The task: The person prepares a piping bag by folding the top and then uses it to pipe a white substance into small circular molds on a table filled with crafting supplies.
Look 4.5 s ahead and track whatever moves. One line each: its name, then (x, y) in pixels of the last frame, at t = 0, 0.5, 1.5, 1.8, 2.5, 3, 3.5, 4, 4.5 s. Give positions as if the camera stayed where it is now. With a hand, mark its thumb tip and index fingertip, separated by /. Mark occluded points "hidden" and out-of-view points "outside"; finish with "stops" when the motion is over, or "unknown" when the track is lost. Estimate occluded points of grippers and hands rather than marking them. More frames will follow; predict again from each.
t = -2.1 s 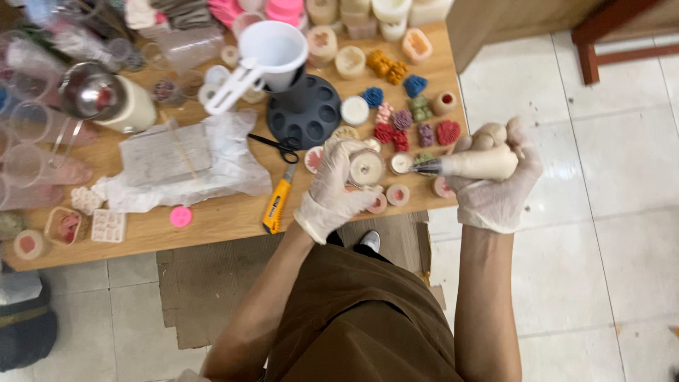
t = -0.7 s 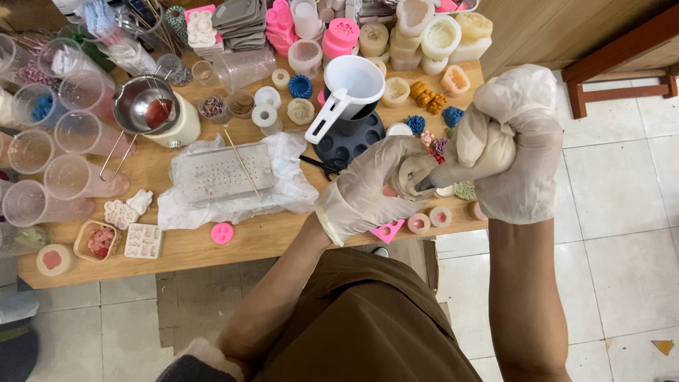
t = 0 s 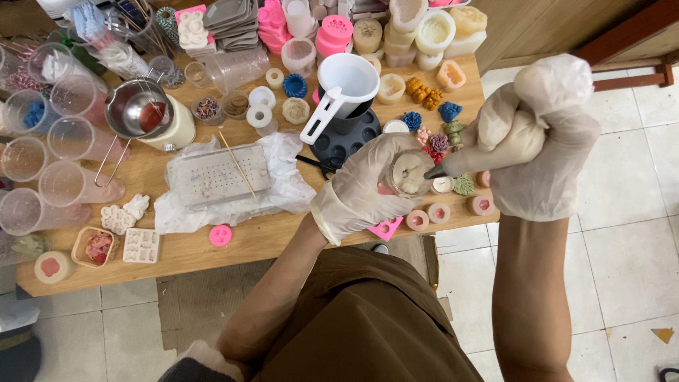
piping bag with metal tip: (499, 146) (488, 152) (491, 145) (489, 145) (489, 140) (482, 141) (498, 129) (469, 134) (469, 136)
left hand: (424, 195)/(418, 148) (427, 195)/(421, 151) (425, 198)/(424, 150) (426, 199)/(424, 150) (431, 201)/(426, 147) (426, 205)/(422, 150) (428, 204)/(419, 146) (432, 210)/(424, 139) (433, 211)/(425, 138)
right hand: (516, 93)/(500, 121) (504, 88)/(500, 108) (509, 82)/(513, 113) (501, 87)/(502, 110) (509, 79)/(513, 89) (493, 79)/(517, 85) (533, 70)/(547, 65) (475, 76)/(501, 83) (476, 75)/(499, 77)

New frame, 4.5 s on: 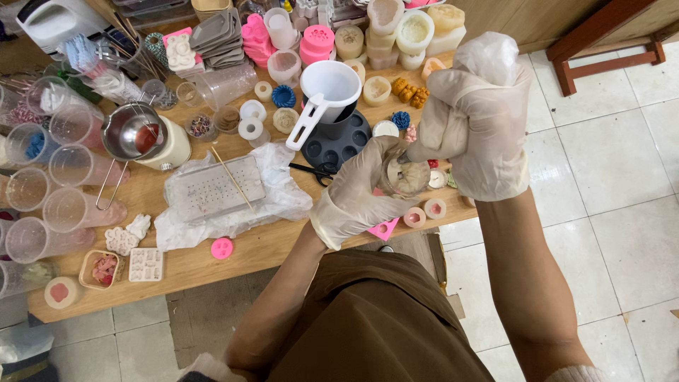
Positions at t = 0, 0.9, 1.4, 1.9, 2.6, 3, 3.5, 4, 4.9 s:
piping bag with metal tip: (442, 135) (437, 139) (432, 141) (466, 139) (432, 152) (454, 145) (435, 150) (528, 128) (628, 249)
small round glass candle jar: (406, 174) (407, 175) (405, 176) (402, 170) (401, 173) (401, 170) (401, 170) (401, 167) (406, 192)
left hand: (419, 210)/(406, 139) (416, 210)/(401, 148) (418, 210)/(400, 148) (415, 207)/(407, 144) (417, 209)/(404, 144) (419, 204)/(406, 145) (420, 202)/(407, 144) (413, 200)/(399, 145) (416, 208)/(406, 177)
right hand: (442, 76)/(464, 76) (433, 79)/(455, 71) (424, 85)/(434, 76) (475, 55)/(496, 91) (423, 99)/(438, 80) (460, 87)/(465, 77) (430, 98)/(446, 102) (615, 69)/(559, 104) (676, 208)/(666, 245)

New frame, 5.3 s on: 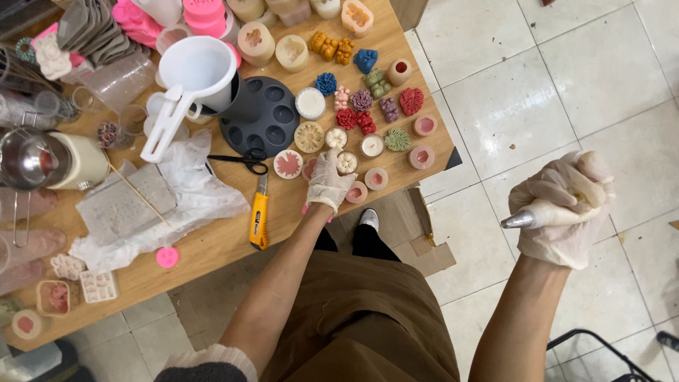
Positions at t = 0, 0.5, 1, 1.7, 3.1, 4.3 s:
piping bag with metal tip: (555, 213) (538, 197) (492, 172) (369, 123) (272, 144) (272, 153)
small round glass candle jar: (347, 162) hidden hidden (308, 207) hidden hidden
small round glass candle jar: (371, 145) (371, 145) (372, 146) (260, 171) (254, 187) (249, 188)
left hand: (355, 177)/(339, 148) (381, 165)/(367, 132) (380, 158)/(370, 126) (282, 191)/(245, 145) (277, 215)/(236, 153) (275, 213)/(233, 156)
right hand: (595, 156)/(591, 203) (573, 138)/(572, 177) (518, 115)/(527, 143) (405, 36)/(388, 60) (254, 64)/(278, 102) (254, 81)/(273, 93)

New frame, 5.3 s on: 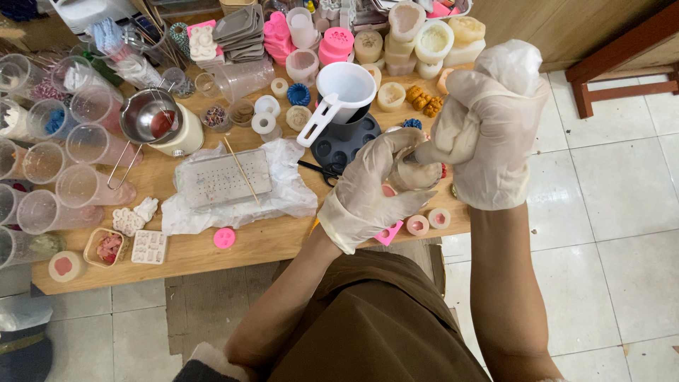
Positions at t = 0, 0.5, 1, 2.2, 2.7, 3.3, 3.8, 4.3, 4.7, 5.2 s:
piping bag with metal tip: (451, 139) (452, 139) (450, 144) (464, 155) (449, 161) (483, 155) (462, 161) (485, 156) (468, 156) (464, 158)
right hand: (462, 78)/(486, 81) (464, 78)/(483, 76) (462, 87)/(490, 83) (478, 90)/(491, 97) (452, 103)/(474, 108) (493, 92)/(499, 99) (465, 106)/(487, 107) (491, 100)/(507, 100) (474, 101)/(493, 102) (465, 107)/(488, 106)

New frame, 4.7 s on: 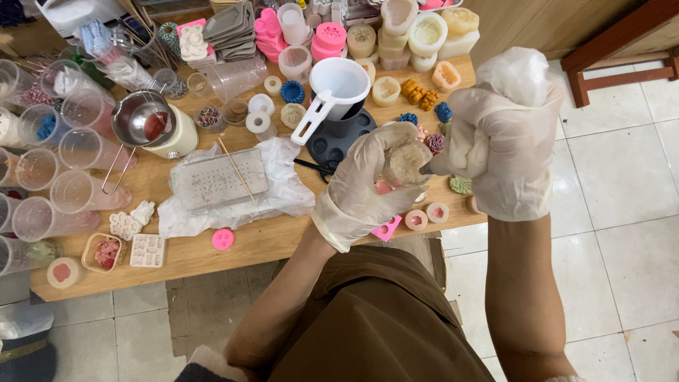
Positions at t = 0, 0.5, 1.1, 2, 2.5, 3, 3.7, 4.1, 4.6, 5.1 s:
piping bag with metal tip: (464, 152) (459, 154) (470, 148) (461, 149) (478, 156) (456, 158) (493, 145) (467, 148) (462, 149) (495, 141)
right hand: (468, 96)/(487, 96) (459, 102)/(482, 100) (474, 84)/(495, 88) (458, 91)/(472, 108) (494, 99)/(519, 133) (466, 106)/(485, 118) (520, 82)/(520, 106) (480, 91)/(502, 85) (470, 93)/(493, 93) (509, 77)/(527, 119)

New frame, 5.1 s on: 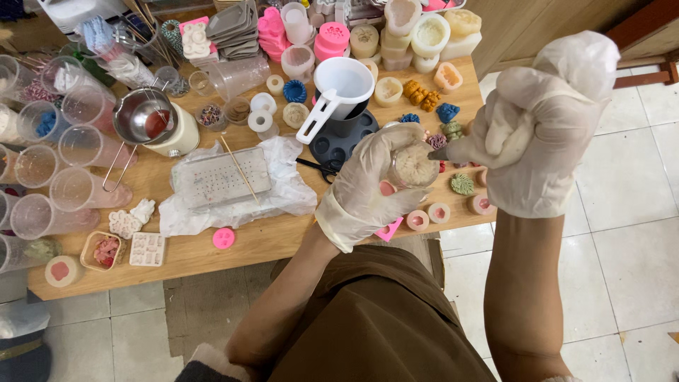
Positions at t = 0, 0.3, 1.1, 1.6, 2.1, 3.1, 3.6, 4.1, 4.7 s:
piping bag with metal tip: (496, 140) (473, 149) (462, 151) (554, 137) (630, 215) (650, 274) (592, 207) (248, 225) (143, 197)
small round glass candle jar: (414, 167) (413, 167) (412, 168) (408, 165) (432, 178) (435, 183) (443, 189) stops
left hand: (423, 192)/(414, 133) (425, 191)/(413, 132) (424, 193)/(413, 134) (423, 195)/(408, 139) (441, 202)/(437, 153) (438, 193)/(438, 171) (418, 200)/(396, 177) (204, 221)/(245, 190) (49, 170)/(116, 152)
right hand: (511, 76)/(529, 118) (481, 97)/(498, 94) (469, 95)/(490, 103) (643, 90)/(591, 103) outside/(675, 217) outside (646, 166)/(638, 196) (276, 238)/(270, 212) (183, 195)/(183, 204)

